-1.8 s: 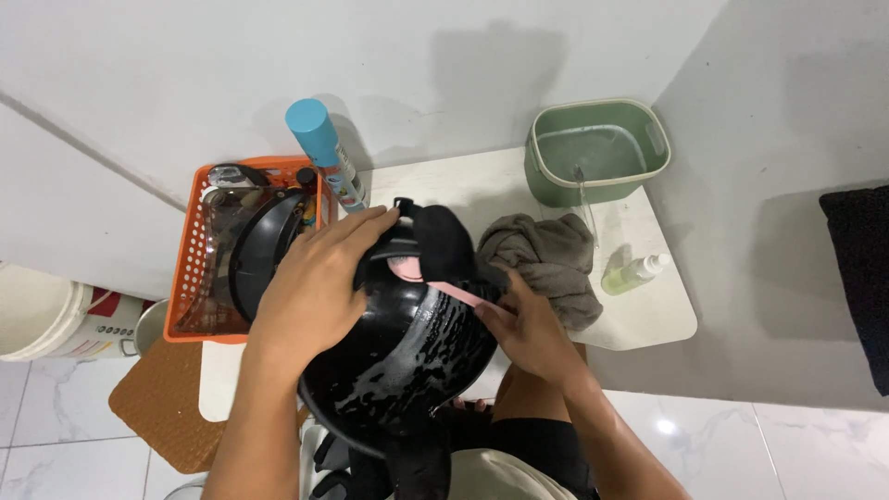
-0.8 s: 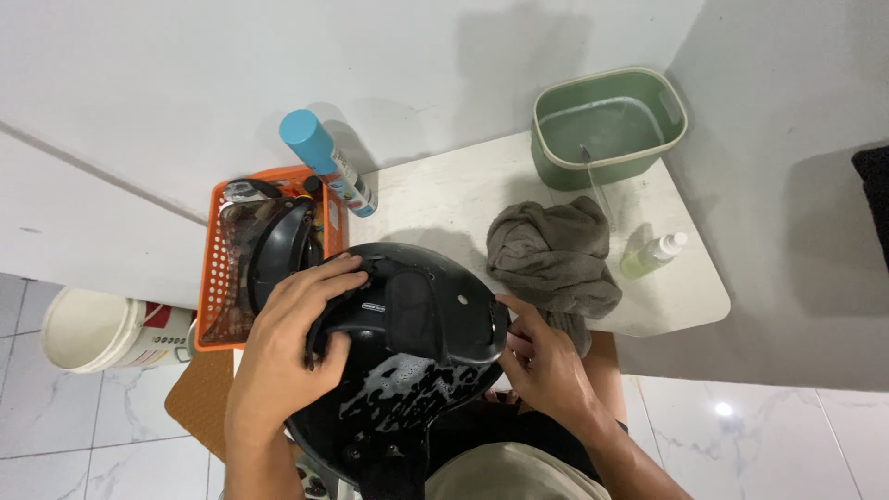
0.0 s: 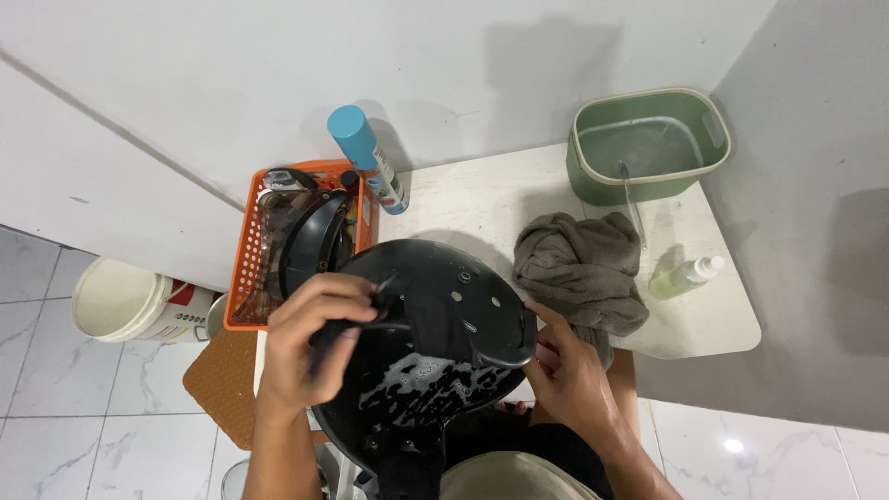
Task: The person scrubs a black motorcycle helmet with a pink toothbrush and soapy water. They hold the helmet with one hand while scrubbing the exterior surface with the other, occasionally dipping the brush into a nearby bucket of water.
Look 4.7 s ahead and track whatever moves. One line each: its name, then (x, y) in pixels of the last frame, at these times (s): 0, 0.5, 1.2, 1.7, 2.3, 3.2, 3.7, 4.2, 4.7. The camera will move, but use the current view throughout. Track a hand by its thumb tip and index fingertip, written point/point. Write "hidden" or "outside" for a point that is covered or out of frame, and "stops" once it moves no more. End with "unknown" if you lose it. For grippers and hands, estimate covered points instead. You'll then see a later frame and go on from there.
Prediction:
black motorcycle helmet: (421, 354) (419, 356) (416, 359) (419, 352) (434, 317) (440, 298) (436, 318) (434, 321) (429, 329)
pink toothbrush: hidden hidden hidden hidden (537, 304) (495, 289) (488, 313) (493, 301) (486, 311)
left hand: (355, 324)/(373, 316) (290, 341)/(302, 341) (386, 324)/(390, 319) (391, 311)/(395, 302) (431, 219)/(430, 218) (436, 200)/(455, 164) (441, 237)/(467, 203) (437, 239)/(457, 218) (433, 246)/(447, 222)
right hand: (521, 350)/(528, 302) (523, 350)/(530, 304) (518, 353)/(529, 300) (514, 349)/(532, 286) (562, 336)/(544, 302) (531, 346)/(523, 317) (528, 364)/(527, 350) (520, 341)/(501, 313) (528, 373)/(525, 368)

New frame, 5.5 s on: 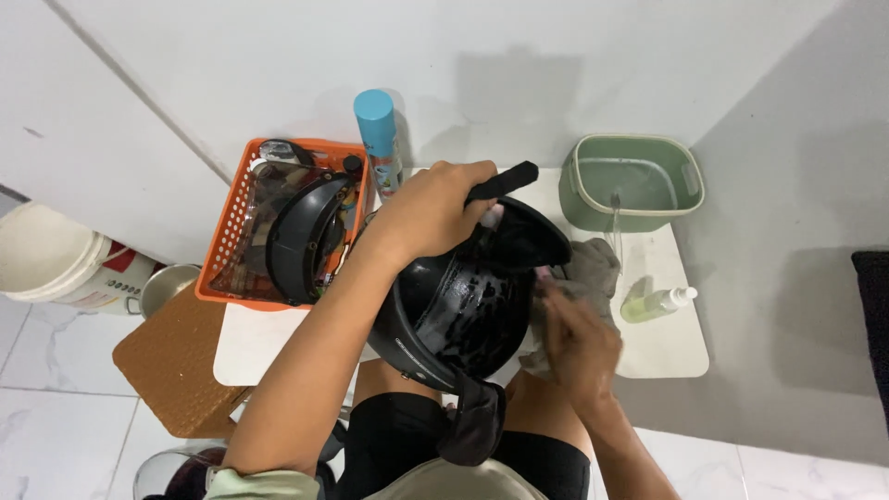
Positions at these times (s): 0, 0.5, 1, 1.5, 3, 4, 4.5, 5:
black motorcycle helmet: (461, 294) (458, 298) (464, 310) (465, 308) (471, 319) (453, 299) (452, 296) (437, 302)
pink toothbrush: (543, 278) (473, 333) (491, 310) (463, 355) (725, 210) (673, 209) (463, 335) (464, 299)
left hand: (477, 204)/(495, 169) (473, 208)/(497, 176) (483, 230)/(499, 209) (479, 217)/(475, 223) (483, 285)/(484, 222) (477, 204)/(455, 211) (472, 207)/(451, 210) (458, 206)/(462, 188)
right hand: (546, 302)/(546, 291) (498, 376)/(499, 350) (518, 331)/(509, 349) (501, 369)/(482, 365) (757, 243)/(743, 229) (720, 251)/(703, 234) (508, 358)/(485, 348) (510, 331)/(497, 329)

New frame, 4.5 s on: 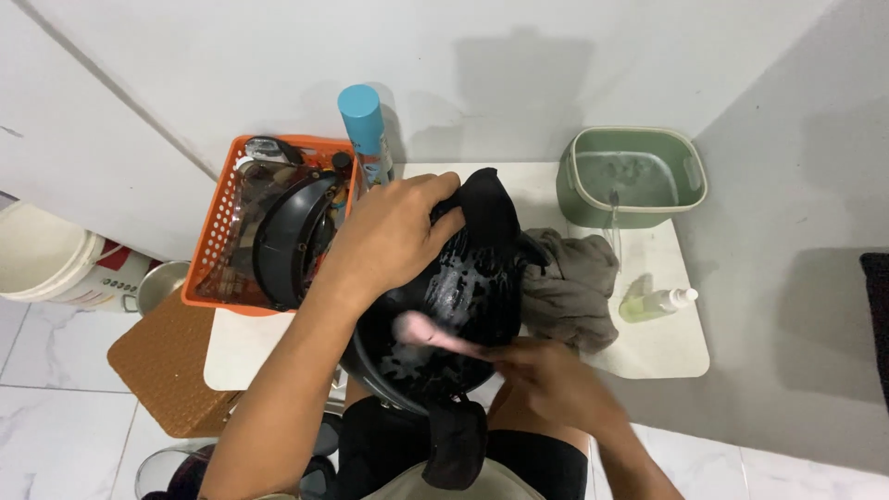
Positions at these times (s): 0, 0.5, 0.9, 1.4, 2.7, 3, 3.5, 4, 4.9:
black motorcycle helmet: (438, 308) (421, 316) (421, 319) (432, 308) (430, 304) (427, 315) (428, 324) (428, 327) (422, 335)
pink toothbrush: (453, 343) (455, 305) (472, 290) (478, 306) (509, 262) (443, 368) (485, 309) (498, 305) (462, 345)
left hand: (458, 214)/(435, 217) (442, 214)/(447, 193) (447, 225)/(449, 210) (480, 208)/(483, 193) (484, 203)/(487, 178) (492, 230)/(470, 231) (477, 245)/(474, 228) (487, 248)/(476, 238) (465, 258)/(458, 247)
right hand: (499, 368)/(476, 357) (502, 339)/(489, 336) (504, 326)/(498, 314) (542, 349)/(540, 361) (520, 300)/(510, 295) (493, 408)/(468, 381) (514, 345)/(506, 343) (533, 339)/(521, 329) (512, 388)/(510, 389)

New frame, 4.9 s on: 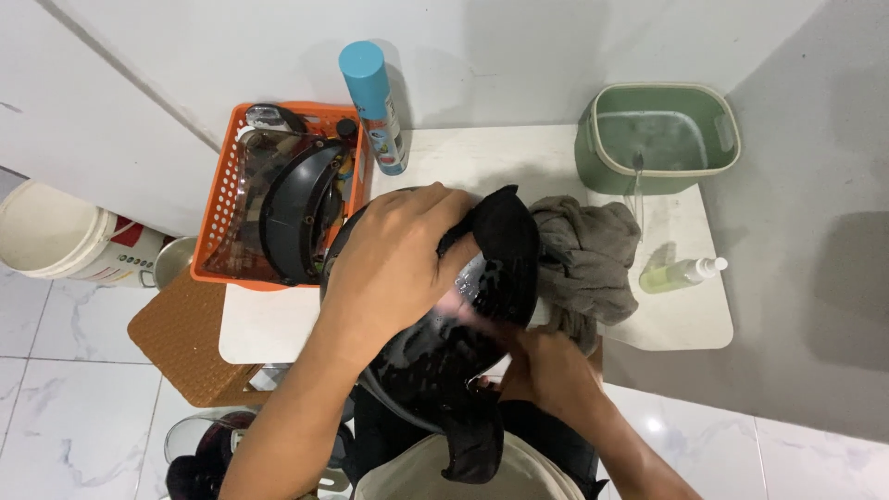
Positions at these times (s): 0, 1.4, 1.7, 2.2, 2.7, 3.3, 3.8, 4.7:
black motorcycle helmet: (433, 312) (431, 326) (429, 328) (431, 332) (432, 337) (509, 307) (518, 308) (527, 305)
pink toothbrush: (475, 319) (520, 298) (505, 291) (502, 299) (485, 333) (573, 260) (564, 259) (520, 306)
left hand: (478, 230)/(471, 217) (463, 274)/(450, 254) (459, 270)/(444, 252) (463, 265)/(445, 257) (426, 302)/(431, 255) (431, 293)/(443, 287) (492, 321)/(493, 248) (514, 251)/(539, 248)
right hand: (526, 363)/(525, 364) (520, 324)/(508, 295) (519, 313)/(503, 293) (484, 393)/(488, 281) (521, 399)/(478, 331) (582, 269)/(580, 256) (582, 273)/(577, 258) (557, 310)/(561, 314)

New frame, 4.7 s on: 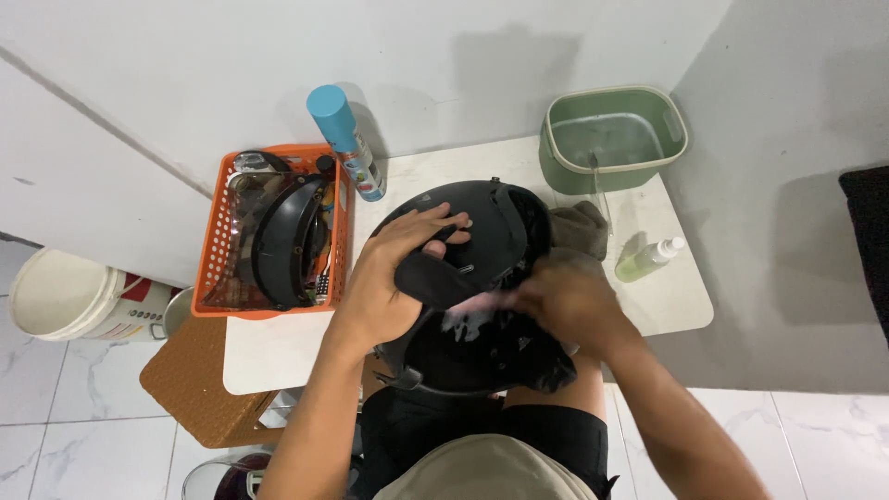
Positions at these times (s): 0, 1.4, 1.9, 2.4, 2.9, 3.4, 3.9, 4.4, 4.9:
black motorcycle helmet: (463, 285) (444, 286) (449, 287) (454, 291) (456, 292) (455, 281) (451, 281) stops
pink toothbrush: (486, 301) (500, 335) (500, 337) (499, 346) (493, 347) (476, 304) (481, 280) (486, 270) (488, 266)
left hand: (442, 239)/(470, 236) (442, 238)/(468, 228) (459, 253)/(476, 240) (486, 286)/(490, 273) (480, 284)/(488, 273) (418, 230)/(446, 224) (411, 227)/(440, 225) (402, 219)/(437, 219) (393, 219)/(427, 219)
right hand: (519, 300)/(526, 304) (528, 333)/(534, 340) (531, 329)/(548, 345) (533, 330)/(542, 325) (514, 340)/(512, 334) (493, 304)/(506, 311) (503, 284)/(506, 291) (504, 281)/(509, 288) (510, 291)/(512, 302)

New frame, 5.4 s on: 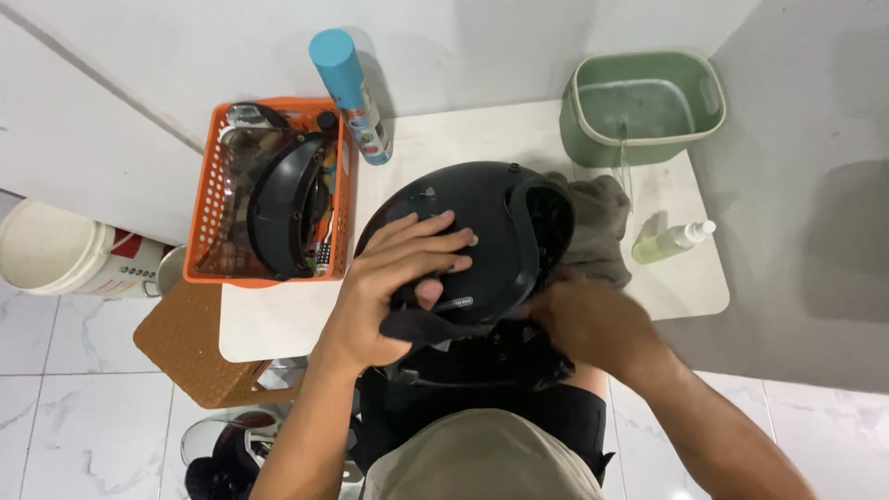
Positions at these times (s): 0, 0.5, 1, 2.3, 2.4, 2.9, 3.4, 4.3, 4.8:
black motorcycle helmet: (465, 271) (456, 274) (457, 277) (450, 274) (451, 275) (460, 275) (462, 279) (473, 305) (493, 261)
pink toothbrush: (503, 300) (501, 364) (502, 364) (474, 345) (472, 344) hidden hidden (540, 286) (511, 177)
left hand: (450, 290)/(468, 269) (443, 317)/(468, 292) (447, 313)/(470, 291) (449, 298)/(471, 278) (439, 293)/(461, 270) (420, 284)/(453, 266) (417, 283)/(452, 266) (430, 324)/(466, 305) (382, 311)/(405, 279)
right hand: (532, 316)/(526, 330) (550, 349)/(535, 362) (549, 358)/(538, 362) (534, 299)/(549, 323) (497, 341)/(493, 344) (518, 307)/(530, 318) (537, 282)/(547, 305) (526, 297)/(518, 279) (575, 196)/(534, 178)

